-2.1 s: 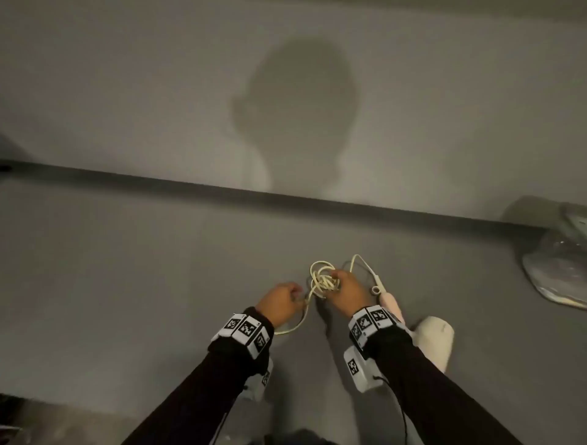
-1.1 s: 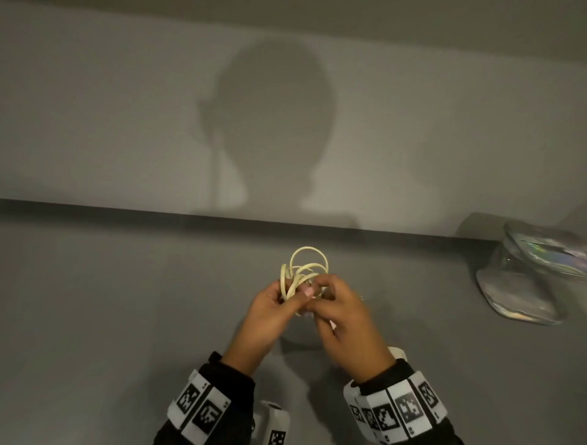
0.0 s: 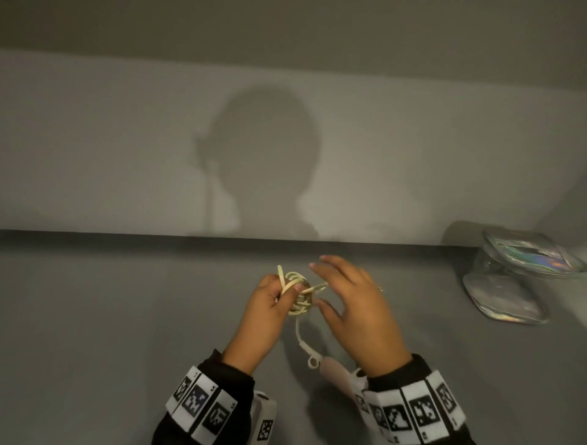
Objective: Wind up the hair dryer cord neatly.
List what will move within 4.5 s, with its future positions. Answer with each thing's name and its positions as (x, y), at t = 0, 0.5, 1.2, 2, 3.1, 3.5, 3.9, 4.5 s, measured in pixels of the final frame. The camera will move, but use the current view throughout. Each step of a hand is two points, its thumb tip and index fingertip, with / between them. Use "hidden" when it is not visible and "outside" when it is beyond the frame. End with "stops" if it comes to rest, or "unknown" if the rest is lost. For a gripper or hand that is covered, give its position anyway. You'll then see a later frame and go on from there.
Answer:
cream power cord with plug: (297, 292) (297, 292) (297, 275) (288, 288) (291, 290) (307, 291) (296, 286) (302, 298)
left hand: (300, 284)/(309, 289) (288, 278)/(302, 278) (283, 280)/(277, 279) (276, 271)/(290, 241) (164, 240)/(171, 249) (197, 261)/(198, 259) (268, 307)/(251, 289) (292, 304)/(288, 293)
right hand: (318, 298)/(307, 266) (349, 289)/(345, 289) (463, 254)/(453, 250) (323, 297)/(321, 293) (339, 294)/(335, 283) (347, 269)/(343, 262) (325, 270)/(320, 248) (341, 296)/(333, 284)

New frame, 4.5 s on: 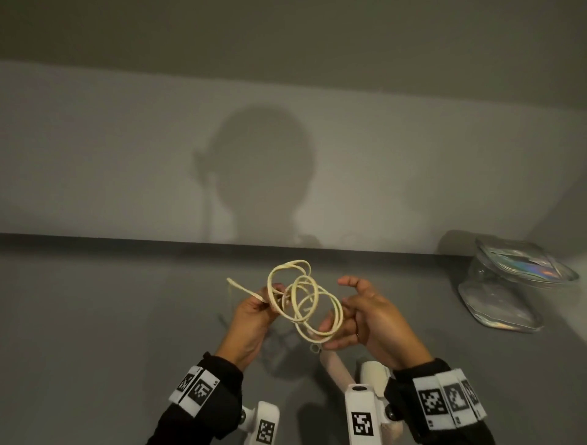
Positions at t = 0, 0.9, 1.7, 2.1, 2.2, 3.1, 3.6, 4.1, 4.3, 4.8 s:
pink and white hair dryer: (371, 384) (371, 384) (371, 384) (371, 384) (371, 384) (276, 363) (203, 375) (181, 333) (194, 329) (250, 380)
cream power cord with plug: (303, 299) (346, 286) (302, 300) (285, 306) (281, 298) (281, 274) (282, 310) (292, 327) (292, 337) (291, 315)
left hand: (293, 305)/(289, 295) (234, 293)/(235, 282) (151, 301)/(160, 288) (197, 297)/(211, 289) (206, 280)/(219, 267) (295, 289)/(315, 306) (257, 275)/(280, 257) (227, 282)/(224, 199) (254, 296)/(263, 234) (279, 282)/(313, 288)
right hand: (340, 297)/(332, 285) (408, 253)/(403, 267) (441, 305)/(435, 297) (319, 307)/(317, 301) (248, 344)/(252, 330) (289, 298)/(282, 309) (286, 300)/(284, 295) (295, 331)/(291, 335) (292, 336)/(292, 340) (290, 270)/(295, 269)

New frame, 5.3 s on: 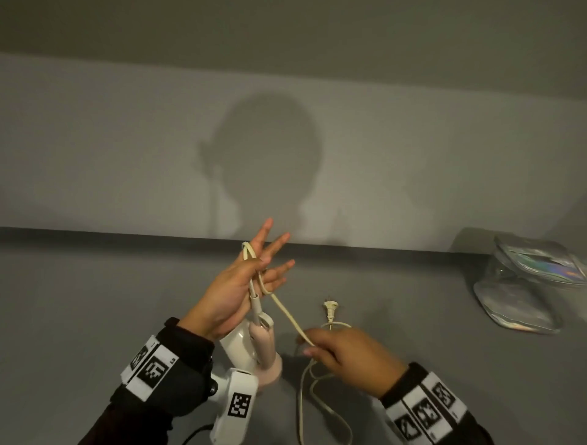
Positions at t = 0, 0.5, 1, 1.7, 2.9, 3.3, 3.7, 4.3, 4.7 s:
pink and white hair dryer: (257, 350) (293, 399) (271, 356) (307, 401) (277, 380) (269, 383) (266, 352) (284, 382) (289, 414)
cream power cord with plug: (298, 330) (322, 310) (285, 282) (305, 308) (298, 294) (294, 281) (258, 273) (309, 312) (306, 321)
left hand: (271, 254)/(272, 218) (331, 302)/(358, 313) (282, 236)/(299, 214) (312, 273)/(350, 299) (302, 278)/(337, 304) (301, 267)/(333, 261) (269, 244)/(274, 211) (348, 330)/(353, 337) (331, 360)/(324, 369)
right hand: (304, 348)/(298, 344) (316, 294)/(333, 272) (313, 328)/(307, 336) (309, 279)/(325, 264) (318, 271)/(319, 265) (314, 294)/(310, 300) (320, 298)/(322, 303) (314, 316)/(323, 280) (302, 330)/(285, 306)

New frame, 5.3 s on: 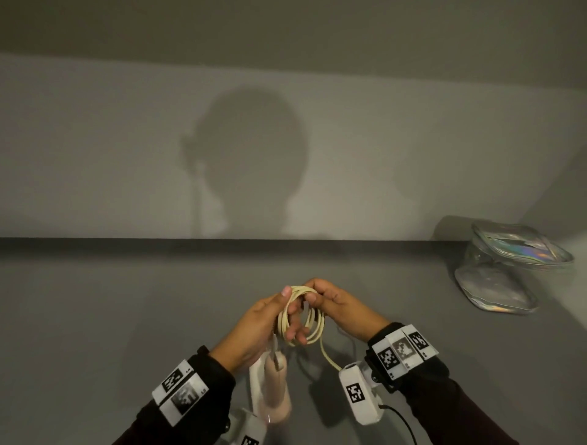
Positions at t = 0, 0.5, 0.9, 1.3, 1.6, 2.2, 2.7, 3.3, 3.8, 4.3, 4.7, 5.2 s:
pink and white hair dryer: (271, 387) (259, 382) (269, 384) (279, 388) (277, 385) (269, 380) (285, 402) (273, 407) (275, 414) (280, 409) (284, 411) (285, 411)
cream power cord with plug: (302, 315) (260, 289) (291, 300) (314, 317) (304, 312) (283, 293) (318, 332) (311, 326) (309, 332) (312, 334) (324, 335) (323, 331)
left hand: (289, 287)/(295, 315) (241, 266)/(250, 286) (287, 273)/(293, 297) (309, 288)/(310, 318) (294, 279)/(305, 311) (271, 267)/(282, 281) (302, 285)/(335, 330) (319, 326)/(318, 316) (303, 323)/(308, 334) (304, 315)/(305, 329) (308, 312)/(316, 323) (313, 313)/(324, 310)
right hand: (304, 294)/(298, 300) (326, 338)/(324, 324) (311, 321)/(300, 321) (305, 283)/(305, 275) (320, 291)/(291, 302) (311, 373)/(301, 374) (297, 315)/(301, 304) (314, 314)/(314, 311) (315, 321)/(317, 326) (335, 337)/(336, 341) (336, 318)/(327, 328) (346, 314)/(329, 305)

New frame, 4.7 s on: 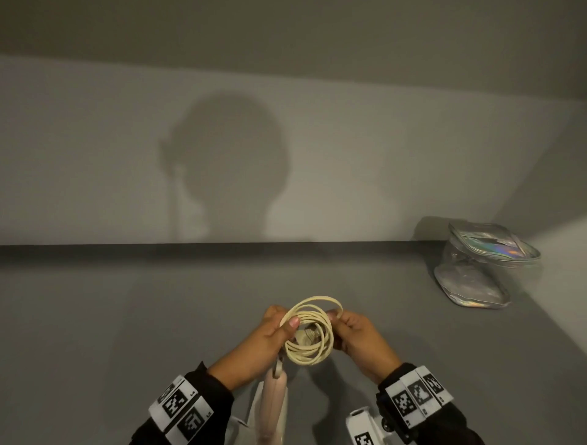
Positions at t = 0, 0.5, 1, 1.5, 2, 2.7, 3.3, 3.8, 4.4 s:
pink and white hair dryer: (271, 411) (272, 412) (269, 405) (268, 402) (263, 404) (266, 401) (272, 404) (269, 402) (257, 410)
cream power cord with plug: (310, 334) (309, 331) (303, 319) (293, 313) (292, 318) (300, 323) (304, 315) (305, 317) (288, 308)
left hand: (294, 312)/(302, 322) (299, 313)/(310, 310) (287, 311)/(301, 311) (288, 297)/(297, 310) (287, 299)/(290, 301) (291, 302)/(298, 302) (292, 304)/(303, 305) (286, 308)/(300, 302) (283, 301)/(281, 307)
right hand: (322, 318)/(313, 328) (331, 313)/(315, 305) (325, 319)/(321, 285) (298, 335)/(281, 319) (372, 278)/(369, 272) (295, 326)/(296, 323) (312, 325)/(306, 293) (302, 333)/(297, 299) (291, 325)/(280, 314)

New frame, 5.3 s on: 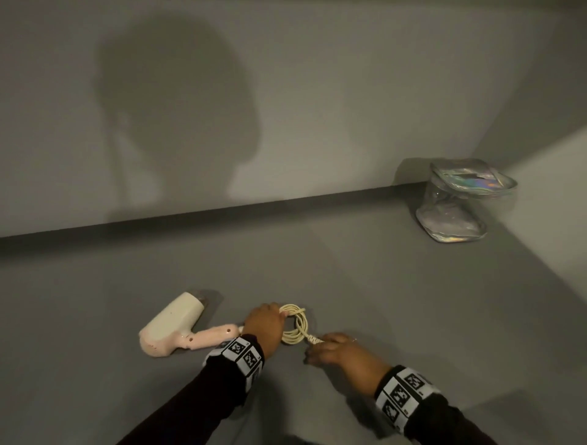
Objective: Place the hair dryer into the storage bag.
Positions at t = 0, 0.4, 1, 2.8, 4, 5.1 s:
pink and white hair dryer: (179, 330) (179, 330) (179, 330) hidden (376, 83) (252, 244)
cream power cord with plug: (293, 324) (295, 324) (290, 320) (290, 320) (255, 232) hidden
clear storage bag with holographic lid: (460, 200) (460, 200) hidden (268, 249) (263, 249) (272, 250)
right hand: (323, 366)/(306, 362) (388, 383)/(358, 372) unknown

